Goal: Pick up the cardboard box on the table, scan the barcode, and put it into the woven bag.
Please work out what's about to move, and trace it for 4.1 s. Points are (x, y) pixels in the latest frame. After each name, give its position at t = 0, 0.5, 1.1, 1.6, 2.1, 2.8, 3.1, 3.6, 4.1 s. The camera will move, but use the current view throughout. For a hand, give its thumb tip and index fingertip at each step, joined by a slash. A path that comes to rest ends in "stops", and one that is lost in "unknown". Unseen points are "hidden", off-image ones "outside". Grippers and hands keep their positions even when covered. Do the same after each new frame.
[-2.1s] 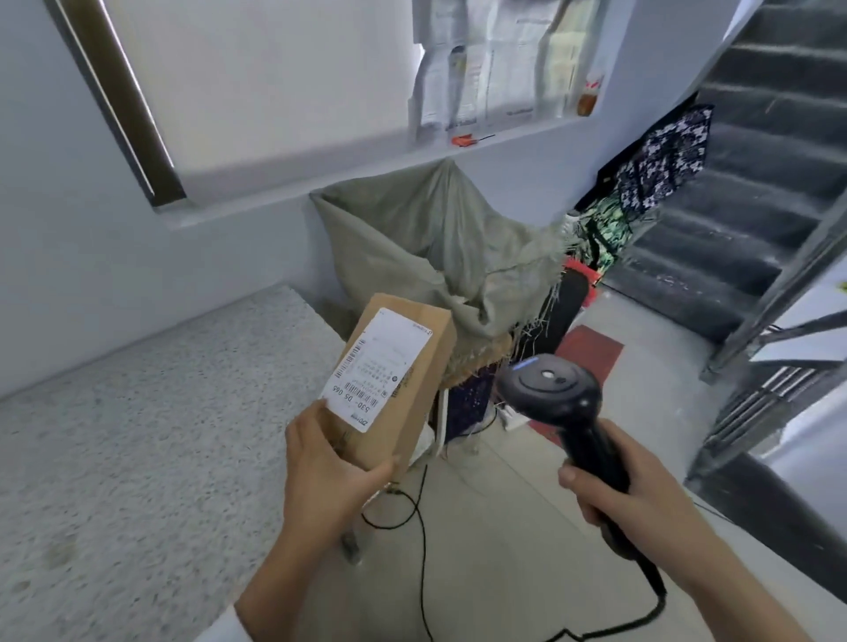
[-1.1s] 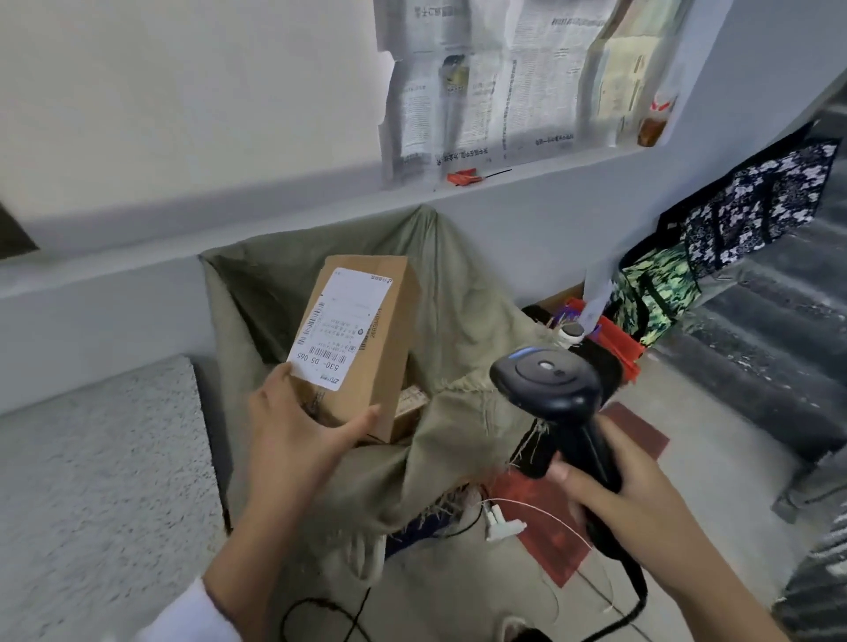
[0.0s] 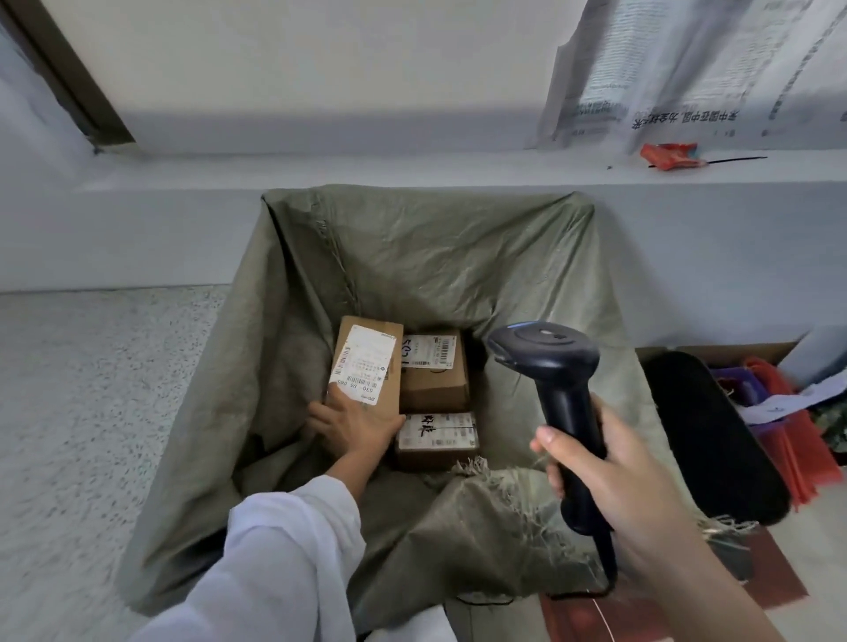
black barcode scanner: (564, 397) (550, 388) (540, 385) (558, 418) outside outside hidden outside outside
long cardboard box with white label: (365, 372) (373, 403) (368, 403) (367, 409) (362, 424) (362, 424) hidden hidden hidden
left hand: (404, 416)/(332, 386) (410, 436)/(355, 406) (363, 435)/(369, 385) (392, 418)/(372, 396) (392, 630)/(368, 581) outside outside outside outside
right hand: (530, 429)/(533, 410) (522, 416)/(526, 401) (513, 413)/(515, 394) (528, 453)/(530, 428) outside outside unknown

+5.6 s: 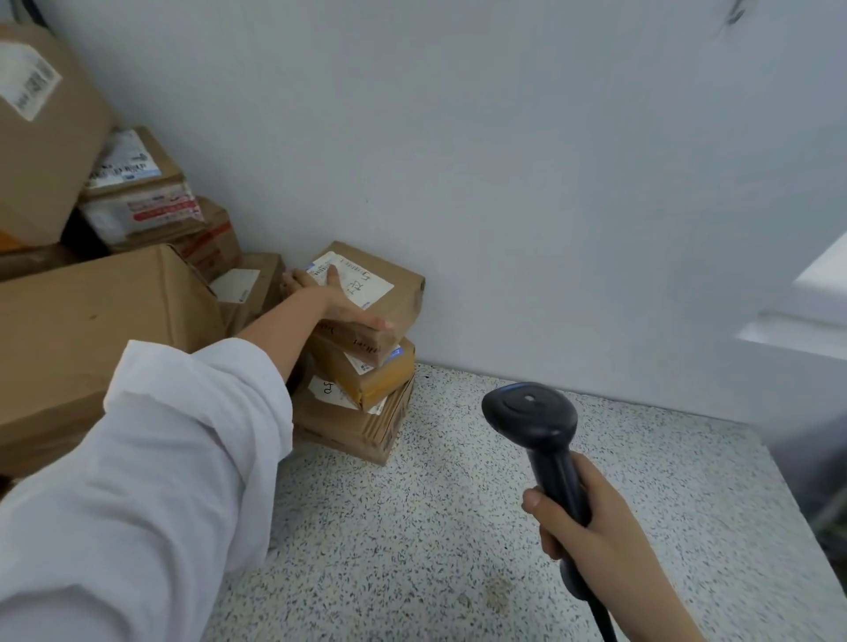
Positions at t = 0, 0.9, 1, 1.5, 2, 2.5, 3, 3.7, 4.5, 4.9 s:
black barcode scanner: (551, 461) (627, 502) (630, 507) (649, 520) (675, 545) (714, 577) (735, 609) outside outside outside
flat cardboard box with blue-marked label: (363, 294) (468, 390) (448, 366) (442, 409) (500, 472) (505, 472) (548, 588) (555, 587) (555, 584) (552, 597)
left hand: (390, 324)/(334, 263) (478, 447)/(470, 345) (466, 421)/(448, 322) (441, 430)/(427, 373) (482, 460)/(455, 423) (525, 515)/(453, 436) (506, 599)/(557, 502) outside/(526, 554) outside/(522, 554) outside/(520, 585)
right hand: (517, 496)/(527, 474) (590, 527)/(598, 516) (592, 533)/(601, 521) (607, 543)/(616, 534) (636, 572)/(645, 565) (676, 607)/(687, 603) outside/(715, 629) outside outside outside

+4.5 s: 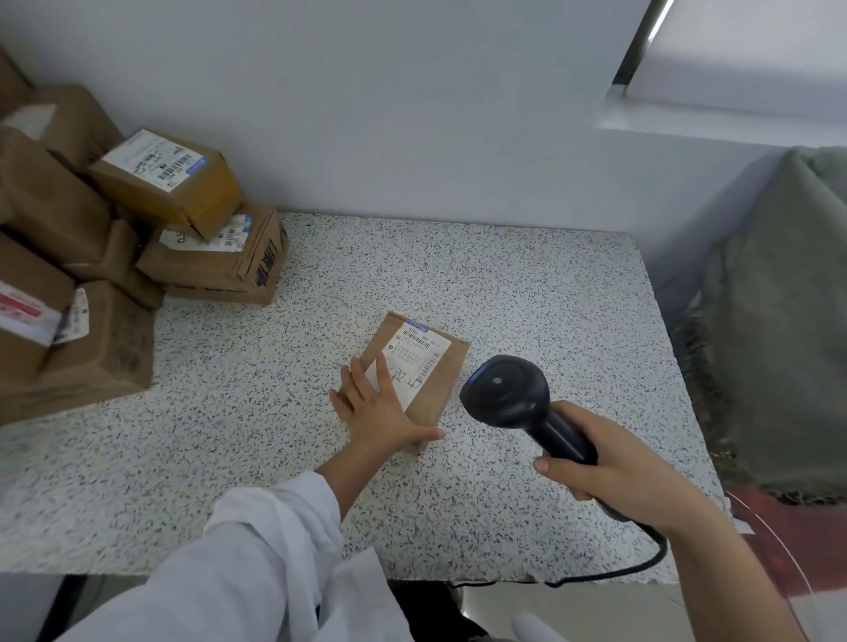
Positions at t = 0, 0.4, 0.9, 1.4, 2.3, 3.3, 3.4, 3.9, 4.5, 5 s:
black barcode scanner: (540, 422) (562, 446) (643, 535) outside outside outside outside outside outside outside
flat cardboard box with blue-marked label: (412, 372) (408, 383) (449, 388) (657, 494) outside outside outside outside outside outside
left hand: (447, 430)/(374, 349) (437, 433)/(371, 372) (471, 459)/(400, 365) (650, 598)/(616, 430) outside outside outside outside outside/(845, 380) outside
right hand: (525, 462)/(522, 430) (546, 486)/(540, 449) (615, 583)/(618, 533) outside outside outside outside outside outside outside

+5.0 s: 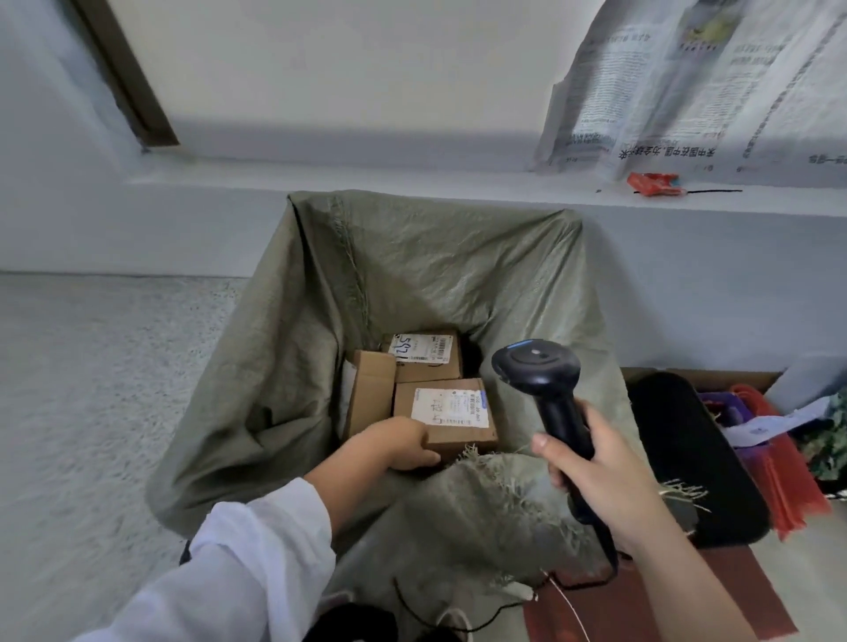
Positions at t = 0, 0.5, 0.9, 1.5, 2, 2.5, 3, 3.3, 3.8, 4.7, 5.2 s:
black barcode scanner: (556, 405) (373, 407) outside outside outside outside outside outside outside outside outside
left hand: (438, 452)/(424, 440) (286, 431)/(282, 392) outside outside outside outside outside outside outside outside outside
right hand: (529, 432)/(536, 410) (341, 451)/(350, 422) outside outside outside outside outside outside outside outside outside

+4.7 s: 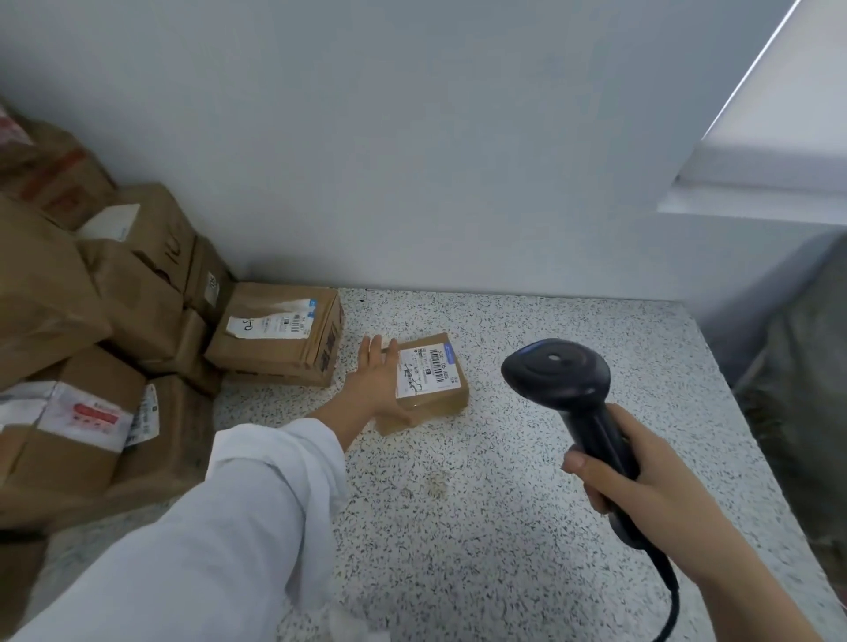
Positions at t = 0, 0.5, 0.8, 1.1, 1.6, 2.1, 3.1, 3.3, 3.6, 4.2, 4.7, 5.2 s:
black barcode scanner: (585, 420) (597, 468) (606, 517) (611, 526) (607, 533) (610, 534) (627, 599) outside outside hidden hidden outside
small cardboard box with yellow tape: (421, 380) (430, 444) (434, 456) (435, 455) (435, 454) (435, 454) (446, 460) (500, 484) (679, 578) outside outside outside
left hand: (416, 423)/(390, 334) (397, 484)/(413, 386) (407, 493)/(420, 400) (438, 478)/(402, 404) (437, 478)/(399, 408) (438, 478)/(400, 409) (433, 509)/(409, 409) (485, 548)/(462, 423) outside/(629, 483) outside outside outside
right hand: (556, 456)/(567, 444) (582, 510)/(584, 482) (602, 570)/(589, 528) (611, 583)/(589, 534) (609, 593)/(587, 543) (611, 593)/(590, 543) outside/(605, 587) outside outside unknown

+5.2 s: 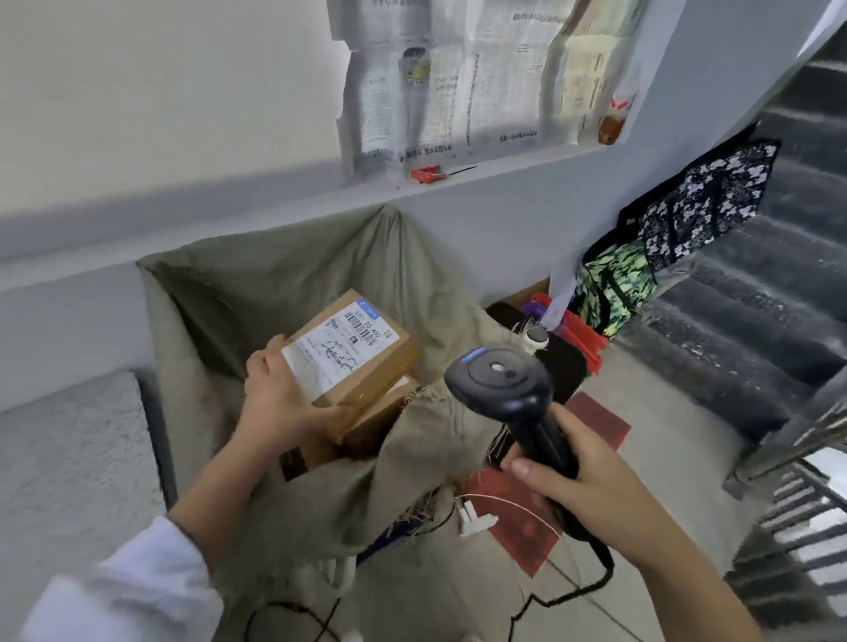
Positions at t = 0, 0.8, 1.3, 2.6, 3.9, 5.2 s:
black barcode scanner: (529, 426) (526, 347) (523, 342) (536, 382) hidden hidden
small cardboard box with yellow tape: (347, 361) (418, 389) (428, 394) (425, 396) hidden hidden
left hand: (356, 413)/(281, 332) (412, 428)/(386, 368) (427, 421)/(394, 373) (402, 433)/(382, 413) unknown
right hand: (508, 461)/(507, 429) (514, 377)/(510, 354) (506, 366)/(507, 350) (527, 416)/(529, 402) unknown

